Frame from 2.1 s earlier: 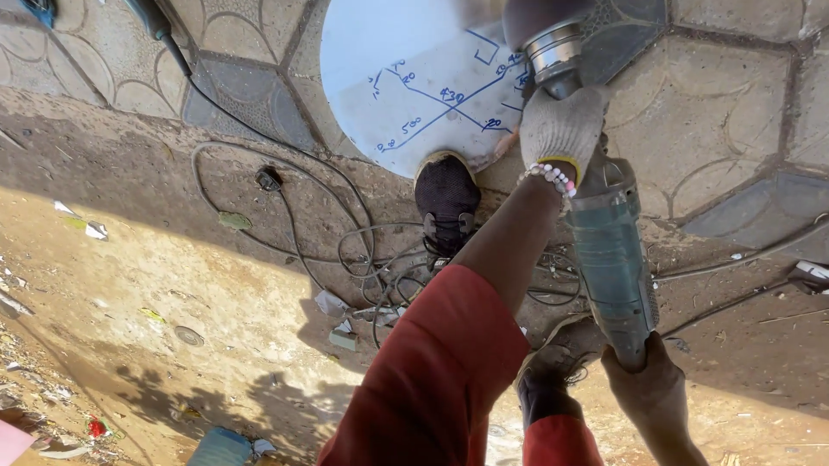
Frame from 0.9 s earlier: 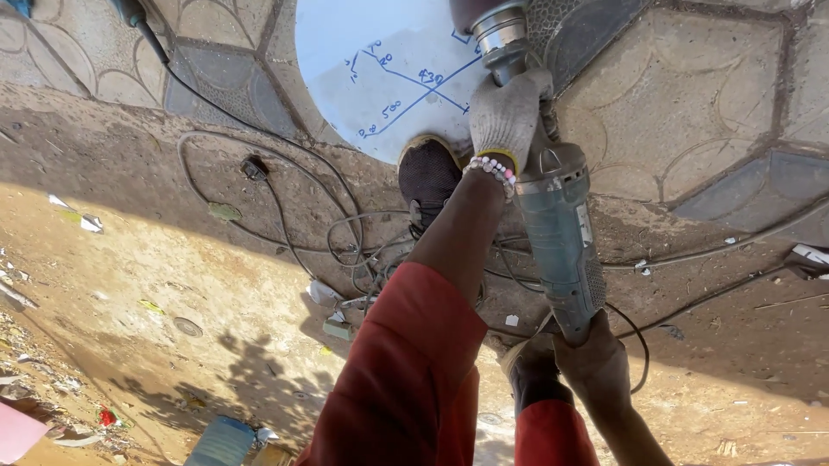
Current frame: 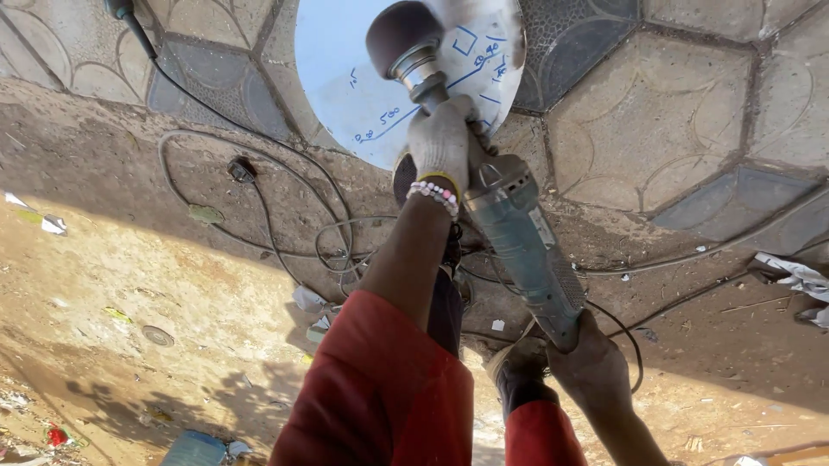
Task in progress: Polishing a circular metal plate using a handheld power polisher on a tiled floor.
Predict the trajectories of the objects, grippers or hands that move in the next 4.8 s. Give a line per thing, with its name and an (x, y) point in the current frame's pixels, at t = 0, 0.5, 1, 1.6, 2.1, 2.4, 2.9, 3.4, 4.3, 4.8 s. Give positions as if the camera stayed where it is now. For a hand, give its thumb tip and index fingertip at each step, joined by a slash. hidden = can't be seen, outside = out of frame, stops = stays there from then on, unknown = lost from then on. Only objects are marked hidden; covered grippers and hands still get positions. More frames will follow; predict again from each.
teal handheld power polisher: (499, 192) (437, 198) (468, 203) (445, 207) (558, 189) (431, 210) (544, 189) (428, 200) (459, 187) (514, 177)
left hand: (469, 112)/(462, 110) (400, 127)/(394, 125) (430, 120)/(424, 125) (407, 141)/(399, 142) (552, 99)/(550, 102) (393, 144)/(387, 146) (527, 102)/(517, 99) (389, 134)/(382, 131) (426, 108)/(417, 110) (491, 96)/(483, 90)
right hand: (557, 344)/(573, 331) (520, 332)/(530, 322) (527, 348)/(547, 335) (527, 340)/(533, 328) (586, 357)/(594, 349) (518, 347)/(524, 334) (582, 354)/(594, 339) (520, 338)/(527, 319) (525, 339)/(542, 319) (557, 332)/(577, 312)

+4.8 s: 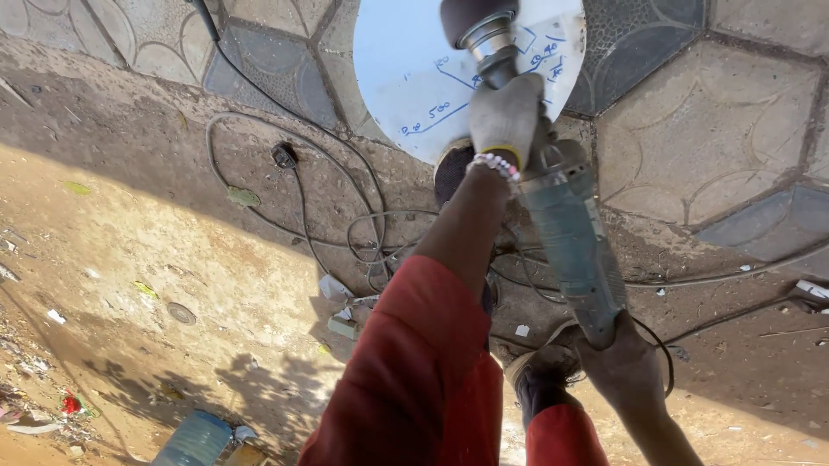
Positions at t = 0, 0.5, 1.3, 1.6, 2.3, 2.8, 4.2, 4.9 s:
teal handheld power polisher: (554, 179) (467, 178) (560, 174) (429, 180) (500, 161) (545, 153) (439, 132) (522, 186)
left hand: (540, 95)/(532, 88) (432, 96)/(429, 99) (557, 82)/(547, 75) (395, 117)/(392, 116) (478, 66)/(468, 70) (538, 59)/(529, 55) (390, 52)/(399, 46) (494, 87)/(489, 88)
right hand: (584, 341)/(606, 321) (532, 334)/(545, 314) (569, 345)/(594, 333) (515, 324)/(522, 300) (537, 326)/(557, 311) (555, 323)/(577, 314) (498, 295)/(513, 265) (633, 300)/(614, 278)

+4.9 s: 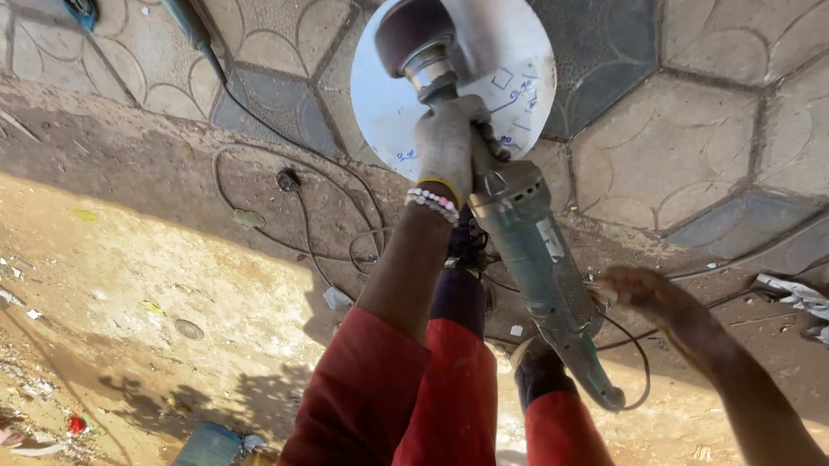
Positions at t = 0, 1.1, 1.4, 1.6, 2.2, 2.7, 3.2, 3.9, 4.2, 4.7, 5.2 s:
teal handheld power polisher: (510, 201) (493, 266) (505, 270) (490, 275) (503, 254) (472, 224) (508, 197) (539, 199) (521, 204) (545, 193) (585, 181)
round metal plate with blue markings: (453, 85) (590, 79) (514, 99) (442, 62) stops
left hand: (482, 116)/(478, 116) (396, 217)/(429, 211) (426, 218)/(441, 221) (441, 221)/(433, 230) (453, 203)/(438, 207) (425, 179)/(425, 180) (487, 138)/(479, 138) (515, 130)/(505, 122) (492, 136)/(484, 132) (527, 116)/(516, 114) (576, 97)/(573, 100)
right hand: (614, 296)/(598, 275) outside (549, 67)/(568, 1) (618, 132)/(619, 139) (619, 330)/(600, 332) (587, 324)/(598, 302) (594, 317)/(609, 305) (591, 324)/(603, 315) (580, 325)/(593, 312) (585, 322)/(597, 313) (600, 322)/(615, 313)

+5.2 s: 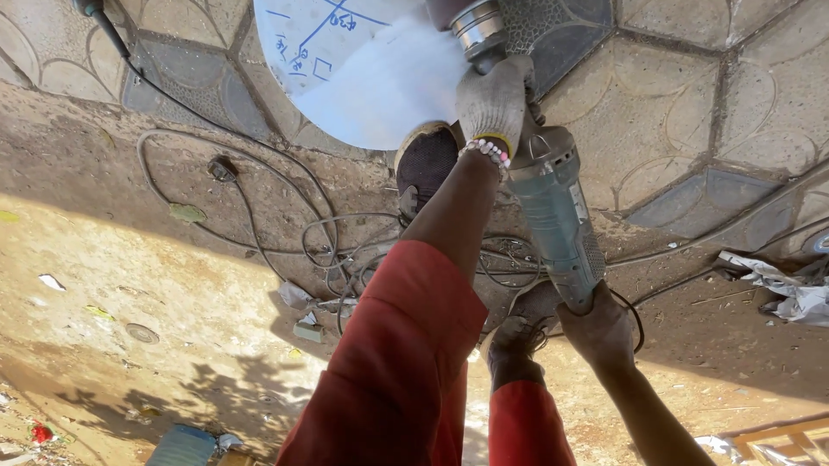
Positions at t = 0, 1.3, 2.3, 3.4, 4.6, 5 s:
teal handheld power polisher: (541, 166) (431, 194) (460, 194) (441, 189) (485, 174) (508, 166)
left hand: (524, 74)/(523, 76) (384, 136)/(378, 134) (424, 122)/(418, 118) (395, 128)/(391, 129) (449, 93)/(441, 93) (476, 76)/(468, 76)
right hand: (562, 311)/(577, 301) (527, 309)/(542, 295) (529, 325)/(542, 309) (529, 318)/(542, 305) (548, 313)/(565, 301) (554, 313)/(571, 301)

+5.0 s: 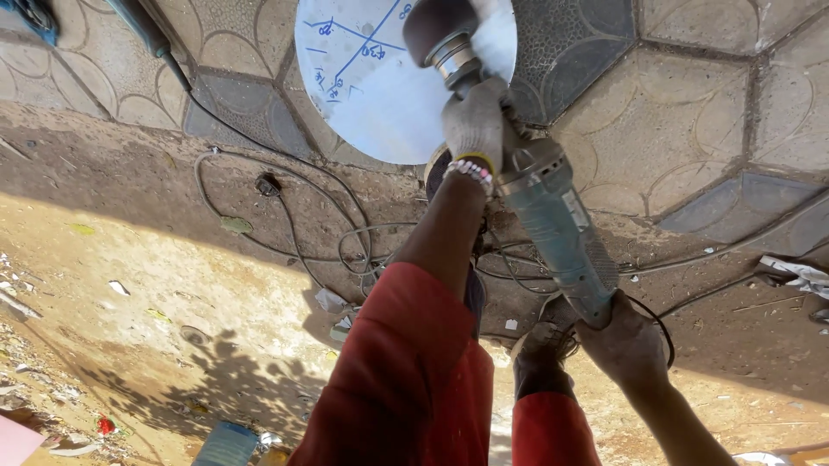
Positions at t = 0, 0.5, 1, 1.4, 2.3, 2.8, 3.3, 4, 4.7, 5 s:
teal handheld power polisher: (534, 176) (534, 177) (487, 196) (589, 157) (445, 196) (583, 153) (425, 206) (454, 196) (453, 193) (502, 183)
left hand: (501, 92)/(493, 92) (505, 96)/(499, 90) (445, 125)/(440, 122) (565, 63)/(566, 61) (405, 141)/(395, 141) (557, 61)/(559, 64) (381, 158)/(374, 157) (408, 146)/(405, 145) (404, 147)/(395, 146) (450, 118)/(446, 113)
right hand: (585, 319)/(602, 308) (578, 321)/(596, 309) (557, 322)/(573, 306) (608, 318)/(624, 308) (530, 314)/(552, 297) (603, 313)/(621, 298) (526, 318)/(541, 297) (541, 314)/(561, 295) (556, 307)/(574, 289) (584, 311)/(602, 280)

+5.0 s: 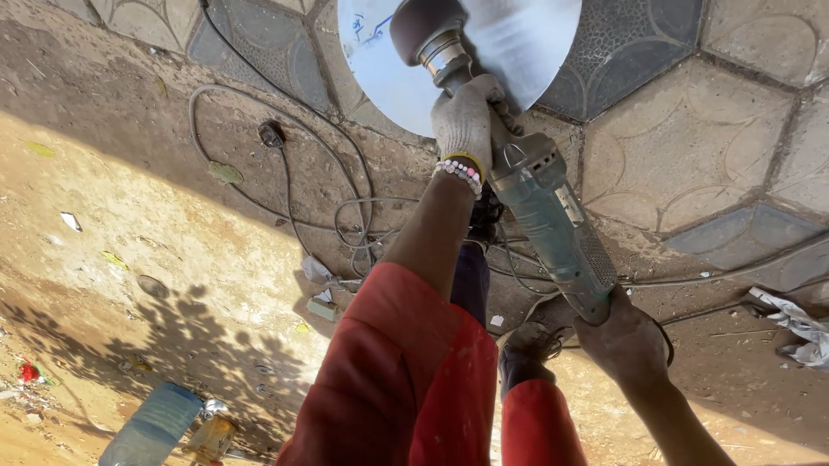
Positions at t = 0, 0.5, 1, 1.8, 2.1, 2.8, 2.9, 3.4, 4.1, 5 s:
teal handheld power polisher: (526, 173) (453, 167) (590, 155) (432, 178) (532, 157) (443, 166) (424, 170) (591, 148) (440, 167) (502, 171)
left hand: (493, 94)/(488, 88) (415, 112)/(405, 107) (588, 54)/(582, 53) (402, 111)/(397, 114) (515, 73)/(505, 65) (418, 94)/(410, 88) (396, 108)/(391, 105) (595, 36)/(591, 38) (410, 99)/(398, 97) (486, 86)/(472, 83)
right hand: (579, 315)/(600, 288) (537, 296)/(558, 272) (590, 319)/(606, 307) (506, 311)/(521, 298) (562, 314)/(579, 298) (507, 311)/(520, 289) (502, 306)/(514, 285) (582, 310)/(600, 297) (513, 307)/(524, 286) (537, 318)/(558, 305)

